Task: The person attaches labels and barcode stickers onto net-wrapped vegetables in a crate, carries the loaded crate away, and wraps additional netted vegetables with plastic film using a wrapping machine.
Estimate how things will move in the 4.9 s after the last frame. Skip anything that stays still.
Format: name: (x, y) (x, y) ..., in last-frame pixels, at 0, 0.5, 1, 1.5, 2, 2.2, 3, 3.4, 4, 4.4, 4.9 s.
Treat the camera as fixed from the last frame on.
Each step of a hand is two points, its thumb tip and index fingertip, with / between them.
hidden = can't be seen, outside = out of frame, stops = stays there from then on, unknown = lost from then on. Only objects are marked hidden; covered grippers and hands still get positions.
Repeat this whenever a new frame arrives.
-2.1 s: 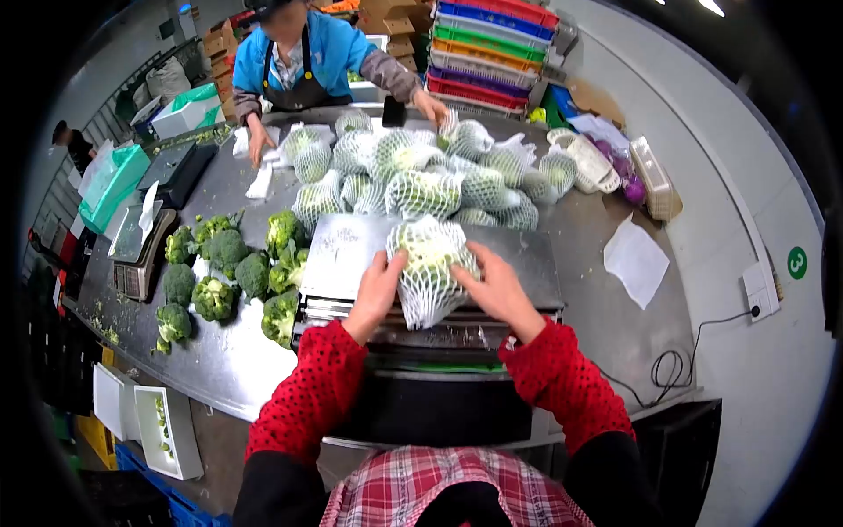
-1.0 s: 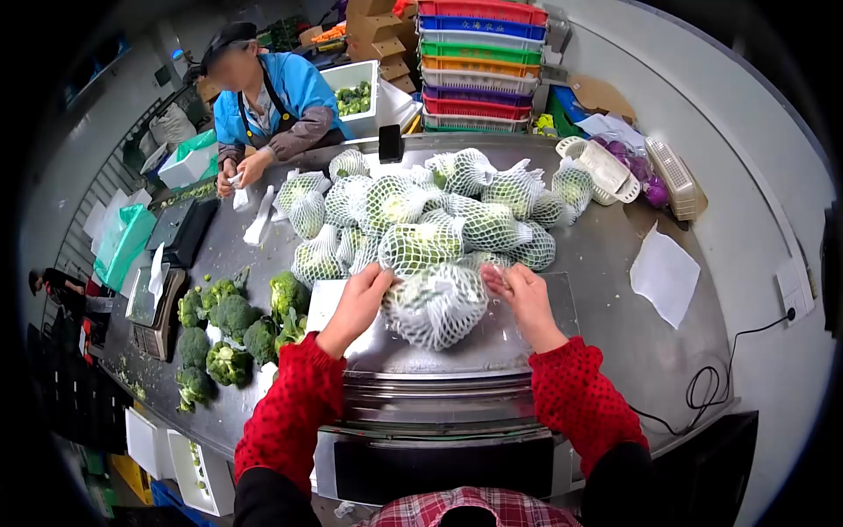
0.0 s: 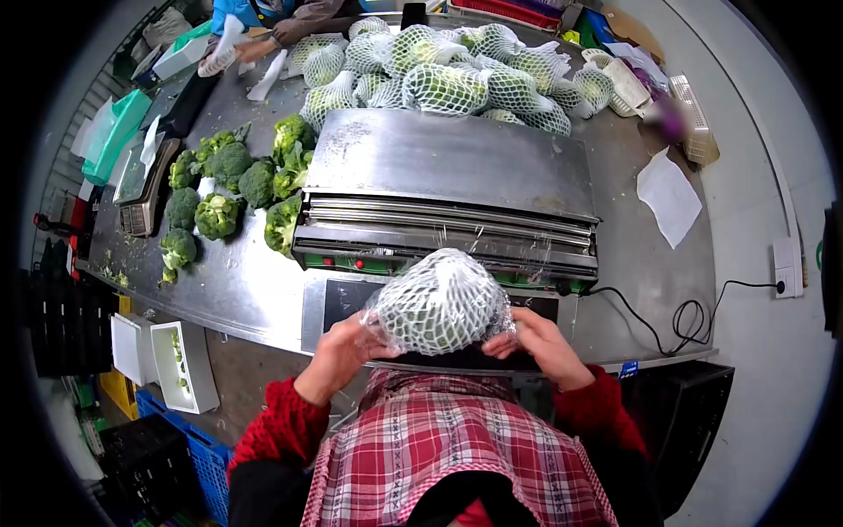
net-wrapped broccoli: (439, 304) (426, 381) (443, 416) (522, 354) (647, 282) stops
net-wrapped broccoli: (445, 88) (445, 88) (445, 88) (445, 88) (451, 88) (453, 86) (469, 139) (469, 139) (464, 134) (467, 219) (441, 317)
left hand: (378, 326)/(390, 319) (316, 358)/(321, 379) (472, 381)/(462, 360) (542, 382)/(529, 338) (437, 63)/(405, 72) (434, 69)/(410, 84) (350, 205)/(321, 217) (349, 248)/(341, 272) (409, 144)/(439, 118) (414, 249)/(415, 208) (372, 344)/(383, 349)
right hand: (504, 340)/(495, 311) (547, 358)/(535, 369) (454, 371)/(448, 363) (578, 355)/(562, 330) (655, 222)/(663, 218) (517, 80)/(506, 87) (567, 220)/(580, 237) (575, 272)/(573, 294) (511, 151)/(507, 129) (527, 251)/(515, 203) (516, 351)/(506, 341)

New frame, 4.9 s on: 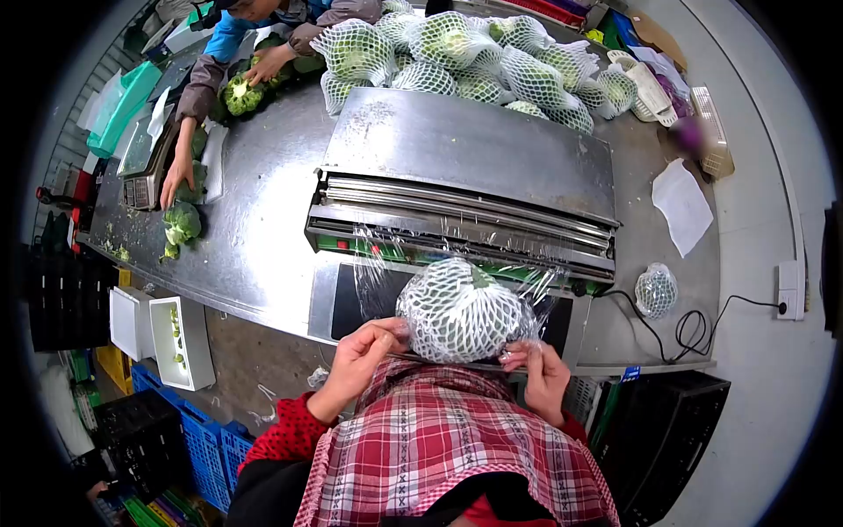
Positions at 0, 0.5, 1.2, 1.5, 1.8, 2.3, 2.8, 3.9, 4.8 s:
net-wrapped broccoli: (461, 311) (446, 388) (529, 402) (669, 243) (644, 239) stops
net-wrapped broccoli: (533, 79) (533, 79) (533, 79) (533, 79) (533, 79) (509, 99) (475, 128) (492, 151) (492, 167)
left hand: (386, 335)/(397, 340) (423, 372)/(419, 372) (523, 434)/(535, 355) (593, 288)/(579, 236) (537, 241)/(522, 224) (518, 222)/(498, 218) (445, 112)/(413, 97) (387, 205)/(371, 223) (439, 169)/(457, 122)
right hand: (530, 350)/(521, 339) (478, 389)/(477, 386) (607, 385)/(559, 350) (700, 241)/(682, 234) (640, 181)/(651, 165) (541, 75)/(547, 48) (527, 142)/(515, 122) (566, 243)/(570, 262) (537, 190)/(530, 151)

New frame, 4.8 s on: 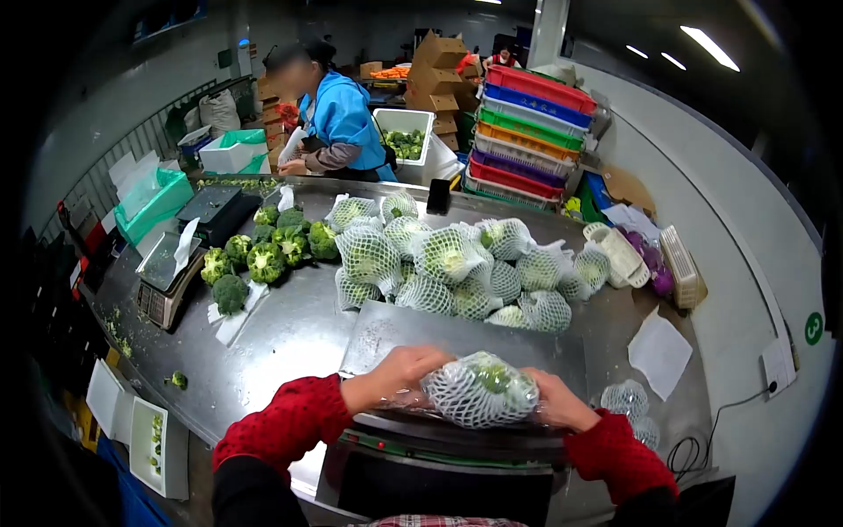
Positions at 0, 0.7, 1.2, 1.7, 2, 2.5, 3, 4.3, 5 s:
net-wrapped broccoli: (479, 390) (450, 507) outside outside (663, 424) hidden hidden (671, 425) (671, 425)
net-wrapped broccoli: (450, 253) (450, 253) (450, 253) (450, 253) (450, 253) (450, 253) (461, 266) (483, 343) (483, 343)
left hand: (438, 396)/(453, 361) (350, 498)/(360, 517) outside/(451, 524) outside/(529, 516) (560, 503)/(562, 469) (451, 284)/(425, 255) (454, 272)/(444, 252) (371, 411)/(381, 405) (381, 404)/(380, 409)
right hand: (514, 405)/(509, 374) (545, 496)/(530, 508) outside outside/(536, 516) (691, 430)/(677, 418) (632, 334)/(640, 321) (473, 263)/(484, 261) (549, 436)/(536, 418) (559, 430)/(553, 426)

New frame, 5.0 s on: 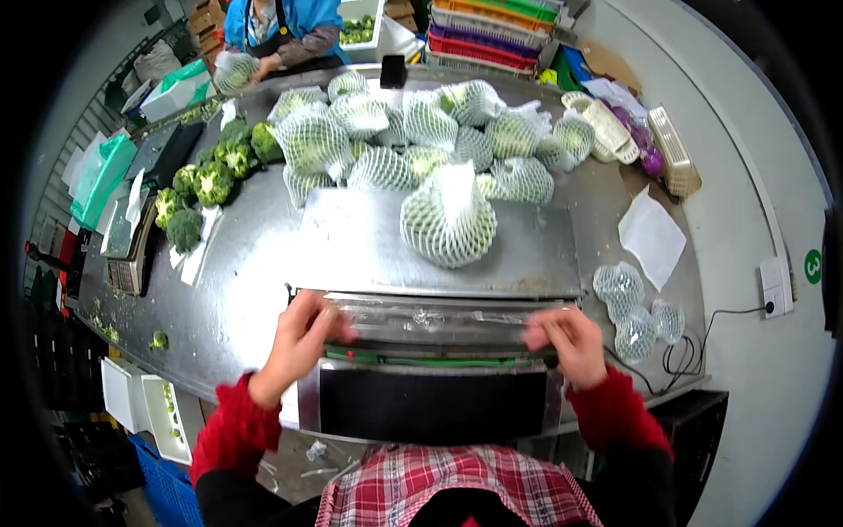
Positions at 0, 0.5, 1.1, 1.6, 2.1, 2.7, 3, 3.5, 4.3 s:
net-wrapped broccoli: (448, 217) (447, 224) (450, 398) (445, 418) (462, 442) (508, 491) outside (537, 516) (609, 370)
left hand: (328, 312)/(329, 318) (391, 198)/(405, 168) (406, 434)/(417, 368) (383, 441)/(400, 424) (373, 390)/(372, 403) (517, 474)/(535, 454) outside/(553, 526) outside/(579, 499) (443, 168)/(406, 122)
right hand: (549, 325)/(542, 321) (497, 210)/(496, 191) (501, 427)/(498, 371) (509, 437)/(494, 429) (544, 434)/(530, 448) (560, 447)/(567, 446) outside/(584, 518) (517, 490)/(500, 472) (593, 253)/(608, 226)

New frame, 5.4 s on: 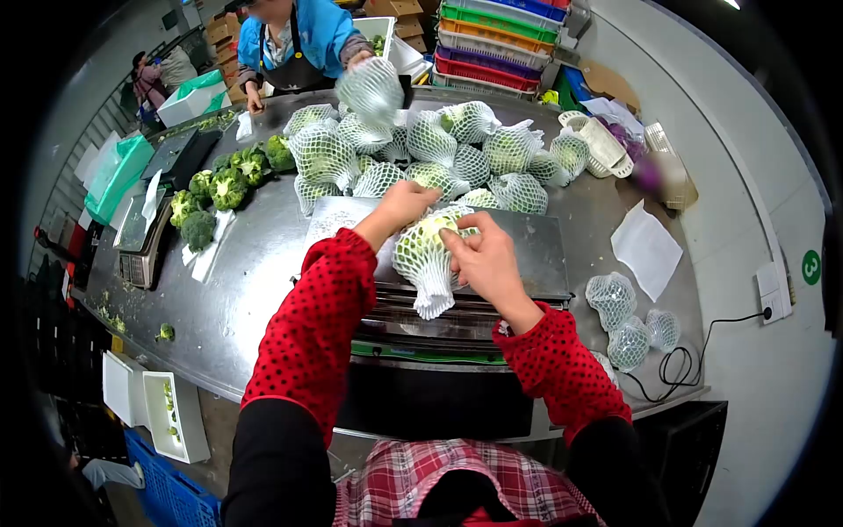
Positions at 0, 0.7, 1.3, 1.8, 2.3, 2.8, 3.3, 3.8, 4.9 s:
net-wrapped broccoli: (429, 250) (453, 228) (453, 228) (444, 219) (425, 364) (419, 392) (491, 451) (553, 478) outside
left hand: (439, 191)/(432, 201) (400, 237)/(396, 241) (313, 309)/(314, 336) (406, 231)/(426, 195) (395, 394)/(398, 357) (338, 410)/(361, 416) (455, 434)/(453, 434) (522, 451)/(519, 434) outside/(555, 515)
right hand: (445, 235)/(455, 230) (513, 260)/(512, 259) (571, 333)/(570, 355) (488, 230)/(481, 218) (477, 385)/(460, 329) (494, 389)/(491, 381) (514, 450)/(514, 458) (610, 401)/(614, 404) (540, 493)/(549, 482)

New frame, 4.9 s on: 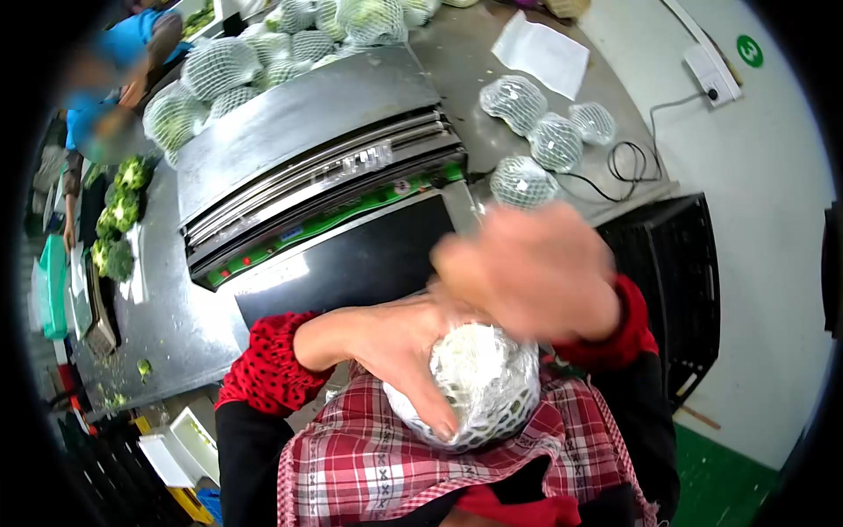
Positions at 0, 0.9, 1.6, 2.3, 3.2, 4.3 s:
net-wrapped broccoli: (468, 379) (581, 189) hidden hidden (518, 137) (518, 137)
net-wrapped broccoli: hidden (538, 11) (509, 34) (265, 95) (273, 106) (285, 222)
left hand: (442, 431)/(510, 352) (491, 248)/(481, 216) (434, 105)/(419, 91) (253, 114)/(228, 108) (224, 223)/(225, 238) (238, 272)/(233, 225)
right hand: (438, 319)/(440, 295) (608, 193)/(592, 178) (512, 44)/(514, 23) (314, 101)/(270, 82) (372, 143)/(389, 157) (329, 217)/(311, 170)

